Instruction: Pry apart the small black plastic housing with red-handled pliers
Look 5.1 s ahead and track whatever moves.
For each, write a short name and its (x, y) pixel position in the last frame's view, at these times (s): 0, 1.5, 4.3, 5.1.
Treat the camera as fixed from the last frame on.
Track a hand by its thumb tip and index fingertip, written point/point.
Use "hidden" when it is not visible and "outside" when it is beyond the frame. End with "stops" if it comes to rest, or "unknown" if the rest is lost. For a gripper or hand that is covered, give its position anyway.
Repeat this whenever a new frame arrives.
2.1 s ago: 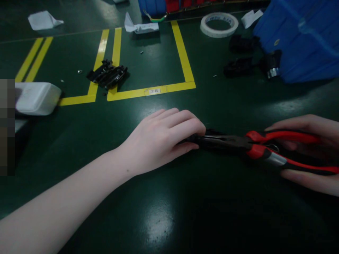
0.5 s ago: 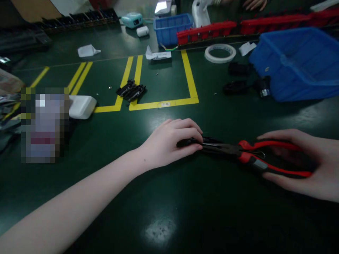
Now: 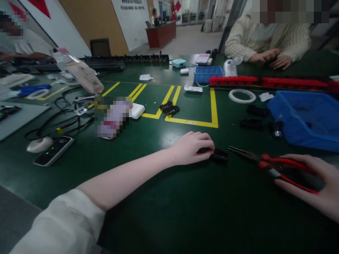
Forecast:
red-handled needle-nose pliers: (266, 162) (251, 146) hidden (227, 158)
small black plastic housing: (215, 153) (208, 154) (211, 161) (209, 160)
left hand: (213, 154)/(212, 154) (211, 162)/(210, 154) (219, 174)/(219, 160) (217, 172)/(216, 159)
right hand: (275, 177)/(279, 161) (244, 147)/(247, 137) unknown

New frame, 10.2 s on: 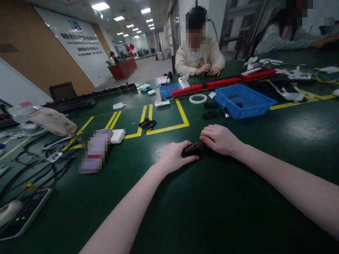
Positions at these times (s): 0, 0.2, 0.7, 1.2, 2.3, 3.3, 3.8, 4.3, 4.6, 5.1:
left hand: (198, 158)/(193, 149) (198, 157)/(192, 148) (198, 157)/(193, 148) (198, 156)/(193, 147) (195, 152)/(190, 143) stops
right hand: (200, 137)/(205, 142) (200, 135)/(205, 138) (200, 137)/(205, 142) (200, 137)/(205, 142) (201, 135)/(204, 140) (204, 131)/(205, 136) (201, 135)/(204, 140) stops

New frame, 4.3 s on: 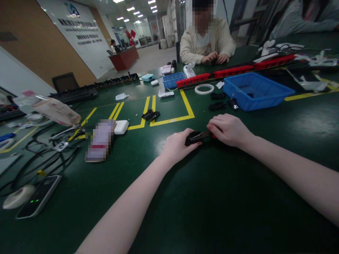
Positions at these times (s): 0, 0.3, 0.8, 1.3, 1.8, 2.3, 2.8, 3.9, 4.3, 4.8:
red-handled needle-nose pliers: (212, 133) (213, 132) (212, 133) (212, 135) (211, 134) (215, 128) (217, 123) (213, 131) stops
right hand: (207, 126)/(212, 132) (208, 126)/(212, 132) (207, 128)/(212, 133) (206, 128)/(211, 133) (206, 128)/(209, 132) (211, 123)/(213, 125) (212, 120)/(215, 120) (209, 124)/(211, 129) stops

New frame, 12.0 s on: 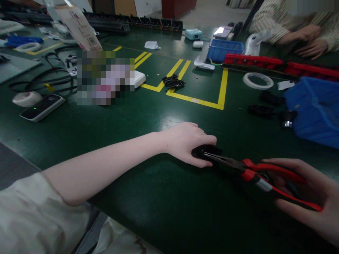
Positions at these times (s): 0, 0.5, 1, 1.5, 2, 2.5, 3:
right hand: (268, 190)/(265, 165) (265, 190)/(263, 165) (265, 191)/(264, 166) (267, 192)/(266, 166) (267, 191)/(266, 166) (268, 194)/(267, 164) (271, 197)/(269, 166)

